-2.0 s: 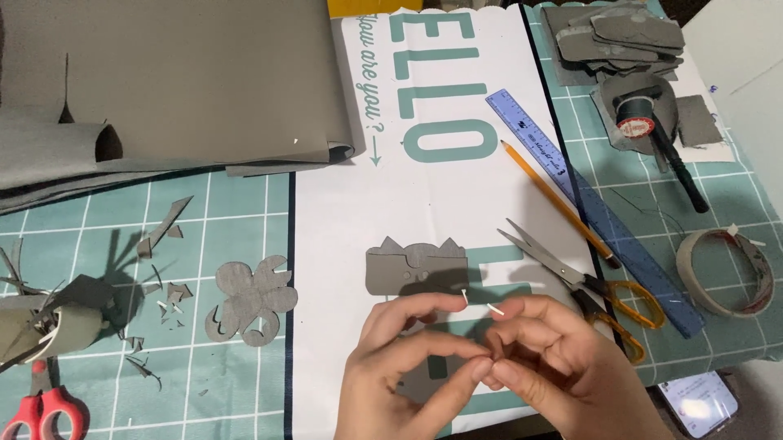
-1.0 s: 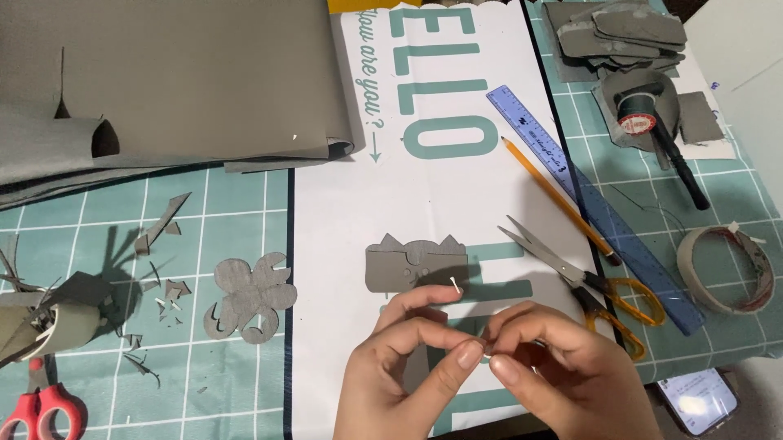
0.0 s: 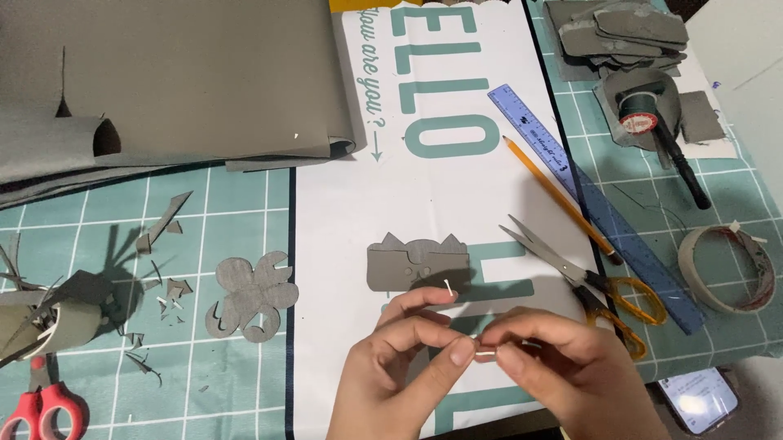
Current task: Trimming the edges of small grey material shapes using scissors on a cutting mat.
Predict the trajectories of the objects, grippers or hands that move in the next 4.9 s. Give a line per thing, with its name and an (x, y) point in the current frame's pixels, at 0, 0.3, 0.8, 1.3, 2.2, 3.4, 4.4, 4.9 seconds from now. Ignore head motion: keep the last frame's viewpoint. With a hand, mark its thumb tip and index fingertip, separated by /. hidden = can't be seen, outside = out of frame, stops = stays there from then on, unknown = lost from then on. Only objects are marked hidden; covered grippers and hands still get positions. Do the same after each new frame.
thin grey whisker strip: (482, 346) (479, 343) (482, 346) (486, 355) (489, 360) (498, 363) (500, 373) (491, 362)
small white tape strip: (448, 287) (442, 284) (444, 287) (442, 284) (453, 279) (454, 302) (464, 324) (434, 320)
left hand: (468, 349)/(472, 348) (468, 348)/(467, 348) (471, 348)/(469, 351) (471, 348)/(471, 349) (493, 366)/(491, 351) (492, 362)/(494, 376) (499, 370)/(501, 390) (481, 370)/(479, 374)
right hand: (501, 351)/(480, 346) (499, 351)/(483, 342) (495, 353)/(501, 356) (500, 349)/(502, 360) (502, 363)/(497, 362) (508, 368)/(498, 368) (505, 375)/(500, 388) (507, 359)/(497, 360)

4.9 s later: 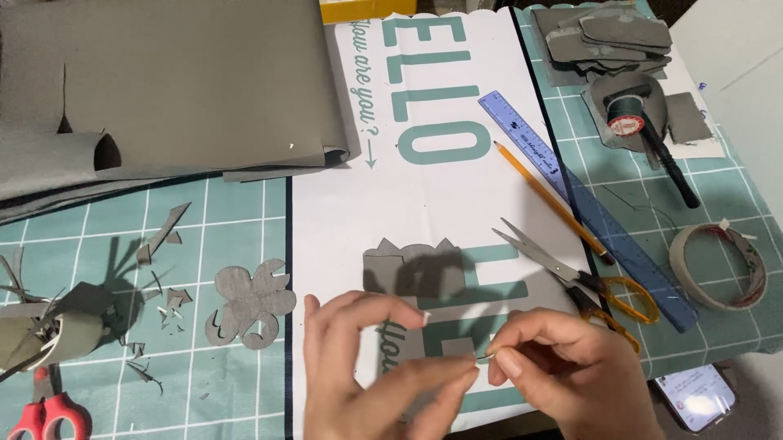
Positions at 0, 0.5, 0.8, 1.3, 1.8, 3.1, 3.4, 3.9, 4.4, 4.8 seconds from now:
thin grey whisker strip: (483, 358) (485, 356) (479, 355) (482, 366) (491, 356) (488, 354) (484, 347) (483, 346) (479, 353) (490, 341)
small white tape strip: (426, 318) (439, 301) (435, 298) (439, 304) (447, 325) (426, 302) (430, 301) (435, 304) (416, 292) hidden
left hand: (472, 365)/(469, 368) (478, 363)/(470, 368) (471, 362)/(467, 367) (479, 364)/(464, 375) (477, 362)/(485, 362) (475, 344)/(480, 357) (475, 343)/(473, 358) (479, 353)/(475, 355) (467, 353)/(468, 350) (151, 355)/(139, 354)

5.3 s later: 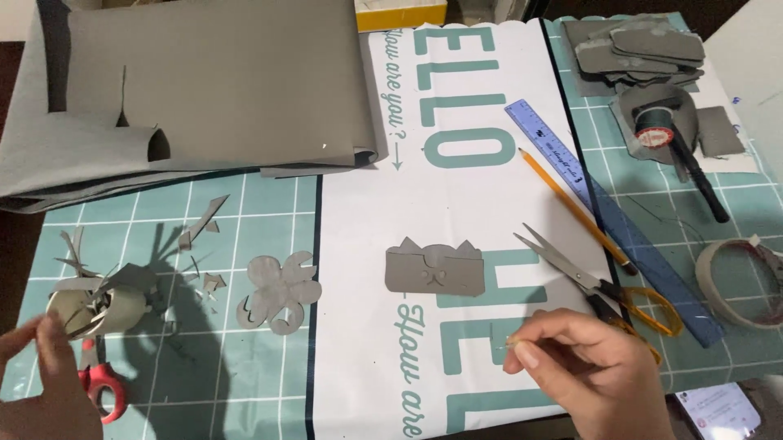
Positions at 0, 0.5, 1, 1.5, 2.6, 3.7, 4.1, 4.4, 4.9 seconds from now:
thin grey whisker strip: (508, 343) (522, 387) (518, 373) (514, 360) (503, 352) (481, 289) (467, 283) (444, 278) (422, 280)
small white tape strip: hidden hidden hidden (478, 308) (457, 297) (385, 220) (388, 222) (391, 223) hidden
left hand: (54, 313)/(55, 328) (299, 298)/(284, 301) (348, 329)/(331, 337) (503, 371)/(514, 358) (491, 360)/(487, 357) (410, 276)/(408, 288) (409, 276)/(406, 291) (408, 274)/(404, 290) (417, 274)/(405, 286)
right hand: (525, 348)/(513, 351) (551, 378)/(533, 374) (544, 396)/(542, 384) (516, 368)/(529, 360) (513, 351)/(519, 347) (482, 301)/(484, 299) (477, 290)/(476, 291) (458, 296)/(450, 279) (449, 297)/(431, 281)

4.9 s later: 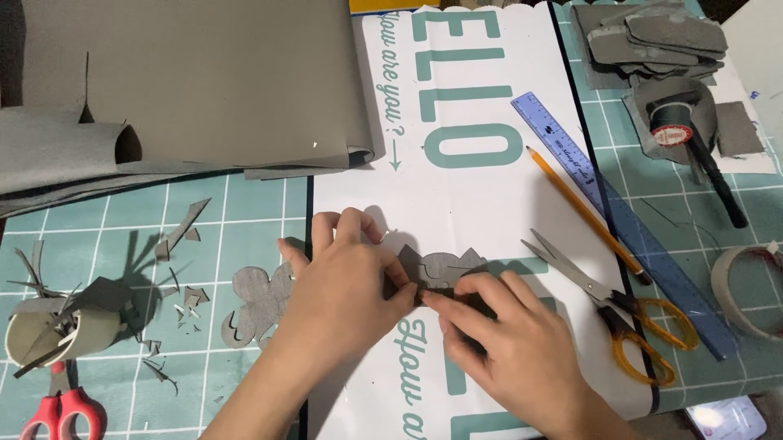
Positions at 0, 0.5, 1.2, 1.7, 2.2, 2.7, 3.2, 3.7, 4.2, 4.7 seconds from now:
small white tape strip: hidden hidden hidden (476, 367) (505, 400) (509, 414) (556, 346) (549, 340) (543, 330) (554, 339)
left hand: (414, 288)/(401, 300) (409, 285)/(391, 296) (393, 260)/(375, 250) (450, 390)/(446, 341) (494, 412)/(493, 377) (508, 432)/(494, 420) (506, 354)/(485, 345) (483, 333)/(477, 340) (531, 379)/(529, 382) (544, 392)/(547, 388)
right hand: (448, 314)/(429, 297) (437, 316)/(430, 301) (475, 333)/(456, 292) (529, 385)/(512, 372) (514, 392)/(505, 382) (526, 414)/(517, 412) (599, 356)/(563, 340) (578, 357)/(549, 336) (540, 373)/(539, 332) (545, 372)/(551, 333)

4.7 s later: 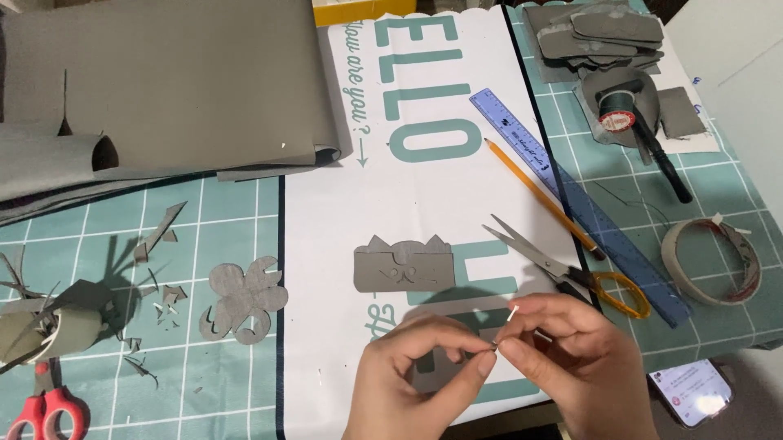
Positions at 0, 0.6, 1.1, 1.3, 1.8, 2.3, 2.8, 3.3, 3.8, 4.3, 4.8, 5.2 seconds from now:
orange-handled scissors: (563, 271) (563, 271) (563, 271) (563, 271) (563, 271) (563, 271) (563, 271) (563, 271) (580, 297) (547, 357) (542, 352) (541, 354)
thin grey whisker strip: (494, 347) (506, 341) (506, 346) (508, 347) (508, 344) (498, 335) (499, 342) (456, 329) (461, 308) (459, 313) stops
small white tape strip: (511, 314) (514, 354) (509, 345) (509, 347) (511, 347) (507, 344) (503, 341) (459, 327) (463, 307) (461, 311) stops
left hand: (491, 356)/(493, 351) (505, 352)/(505, 341) (502, 355)/(504, 339) (504, 355)/(503, 339) (505, 349)/(502, 335) (495, 345)/(496, 330) (487, 345)/(486, 343) (451, 333)/(449, 337) (455, 319)/(454, 316) (454, 319)/(450, 319) (452, 322)/(449, 322) (453, 325)/(453, 325)
right hand: (504, 345)/(509, 309) (528, 355)/(516, 344) (526, 345)/(521, 332) (523, 344)/(520, 332) (526, 339)/(518, 331) (513, 334)/(516, 325) (528, 343)/(522, 327) (604, 312)/(617, 280) (605, 348)/(624, 336) (550, 396)/(588, 386) (554, 394)/(596, 389) (559, 394)/(597, 388)

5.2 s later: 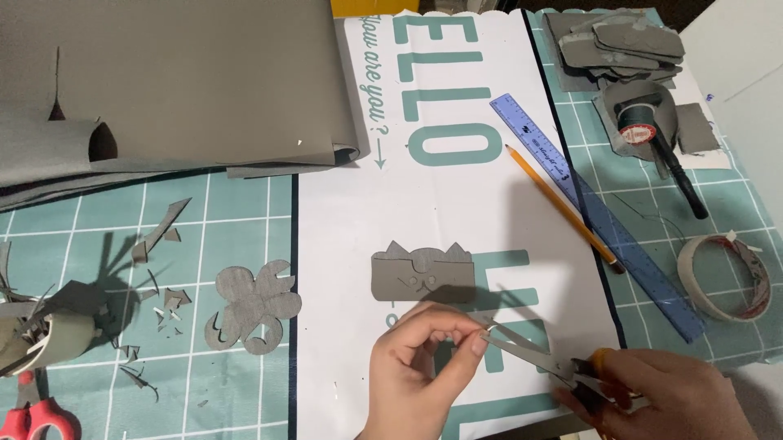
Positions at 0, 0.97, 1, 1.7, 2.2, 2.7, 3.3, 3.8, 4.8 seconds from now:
orange-handled scissors: (563, 367) (610, 320) (609, 315) (610, 286) stops
left hand: (481, 337)/(482, 337) (480, 335)/(479, 337) (478, 334)/(477, 335) (456, 329)/(458, 338) stops
right hand: (569, 404)/(608, 398) (589, 348)/(612, 362) (595, 346)/(620, 354) (708, 320)/(733, 317) (695, 396)/(716, 388) (705, 375)/(720, 394) (639, 384)/(690, 329) (639, 388)/(696, 334) (645, 390)/(680, 335)

